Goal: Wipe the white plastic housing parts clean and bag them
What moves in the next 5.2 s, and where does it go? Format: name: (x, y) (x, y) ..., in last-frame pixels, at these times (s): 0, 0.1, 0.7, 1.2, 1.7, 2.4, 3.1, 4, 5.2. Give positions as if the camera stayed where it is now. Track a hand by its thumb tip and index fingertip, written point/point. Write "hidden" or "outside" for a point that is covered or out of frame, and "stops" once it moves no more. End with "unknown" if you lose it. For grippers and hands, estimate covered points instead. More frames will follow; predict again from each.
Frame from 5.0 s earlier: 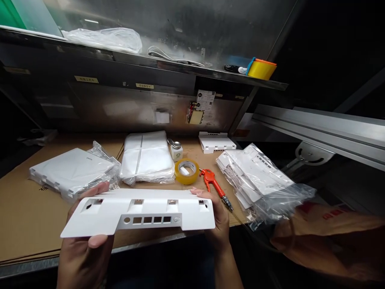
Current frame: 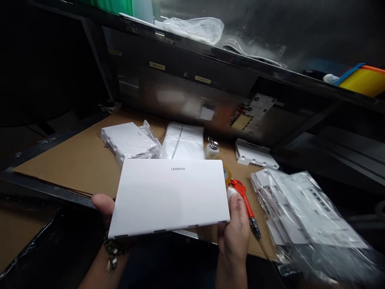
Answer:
white plastic housing cover: (171, 195) (171, 197) (178, 200) (171, 194) (176, 194) (184, 188) (173, 181) (155, 182) (167, 203)
small white wiping pad: (232, 193) (231, 193) (234, 197) (245, 198) (245, 199) (223, 209) (184, 218) (226, 198) (232, 177)
right hand: (235, 193)/(229, 189) (233, 193)/(227, 189) (239, 197)/(231, 193) (247, 199)/(246, 194) (245, 202)/(246, 197) (221, 214)/(221, 203) (181, 225)/(181, 210) (222, 197)/(221, 192) (233, 176)/(230, 173)

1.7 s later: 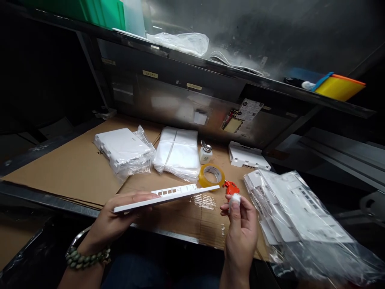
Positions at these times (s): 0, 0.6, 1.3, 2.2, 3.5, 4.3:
white plastic housing cover: (167, 197) (174, 190) (165, 184) (148, 186) (161, 207) (165, 208)
small white wiping pad: (235, 199) (212, 209) (176, 220) (217, 199) (222, 179) (177, 173)
left hand: (146, 206)/(155, 198) (121, 188)/(149, 165) (138, 176)/(157, 160) (108, 178)/(130, 164) (132, 195)/(142, 184) (166, 192)/(149, 171)
right hand: (234, 202)/(236, 197) (209, 214)/(209, 203) (172, 226)/(171, 212) (212, 198)/(211, 193) (222, 177)/(220, 174) (179, 174)/(175, 166)

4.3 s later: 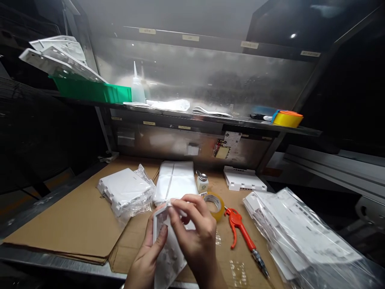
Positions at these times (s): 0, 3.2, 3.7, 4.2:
white plastic housing cover: (167, 249) hidden (194, 246) hidden
small white wiping pad: (176, 209) (213, 205) stops
right hand: (177, 209)/(173, 202) (240, 226)/(237, 228) (243, 249)/(221, 241) unknown

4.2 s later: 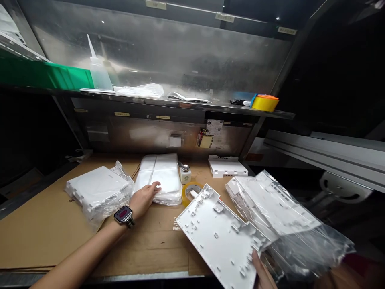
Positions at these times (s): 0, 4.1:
clear plastic bag: (158, 177) (135, 231)
left hand: (161, 191)/(160, 187) (107, 232)/(108, 224)

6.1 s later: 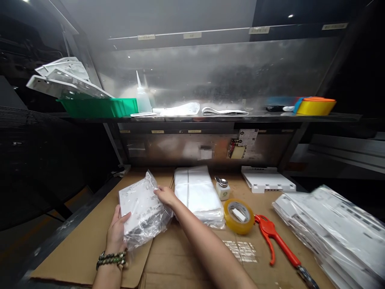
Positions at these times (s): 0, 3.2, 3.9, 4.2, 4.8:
white plastic housing cover: hidden (218, 262) (239, 272) (227, 268) (208, 255)
left hand: (133, 211)/(119, 205) (192, 278)/(175, 227) (165, 252)/(173, 236) (172, 246)/(191, 244) unknown

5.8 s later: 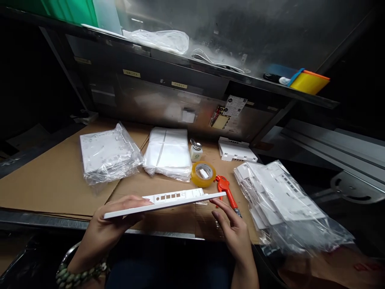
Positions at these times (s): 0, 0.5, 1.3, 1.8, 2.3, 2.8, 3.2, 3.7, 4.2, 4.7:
white plastic housing cover: (165, 202) (138, 191) (157, 188) (140, 183) (144, 182) (145, 180) (144, 179) (145, 183) (150, 184) (152, 188)
small white wiping pad: (204, 173) (204, 172) (201, 146) (201, 147) (204, 143) (200, 144) (190, 147) (157, 193) (142, 211) (168, 194)
left hand: (143, 212)/(148, 205) (129, 196)/(120, 191) (150, 203)/(153, 190) (136, 201)/(139, 188) (142, 197)/(146, 185) (141, 196)/(146, 185) (140, 193)/(142, 185) (139, 202)/(146, 193) (143, 205)/(149, 197) (145, 206)/(149, 202)
right hand: (215, 212)/(212, 201) (206, 170)/(204, 170) (195, 147)/(198, 144) (195, 149)/(198, 144) (200, 142)/(206, 141) (201, 145)/(198, 145) (192, 149)/(191, 146) (150, 199)/(145, 195) (147, 205)/(143, 202) (168, 189)/(164, 188)

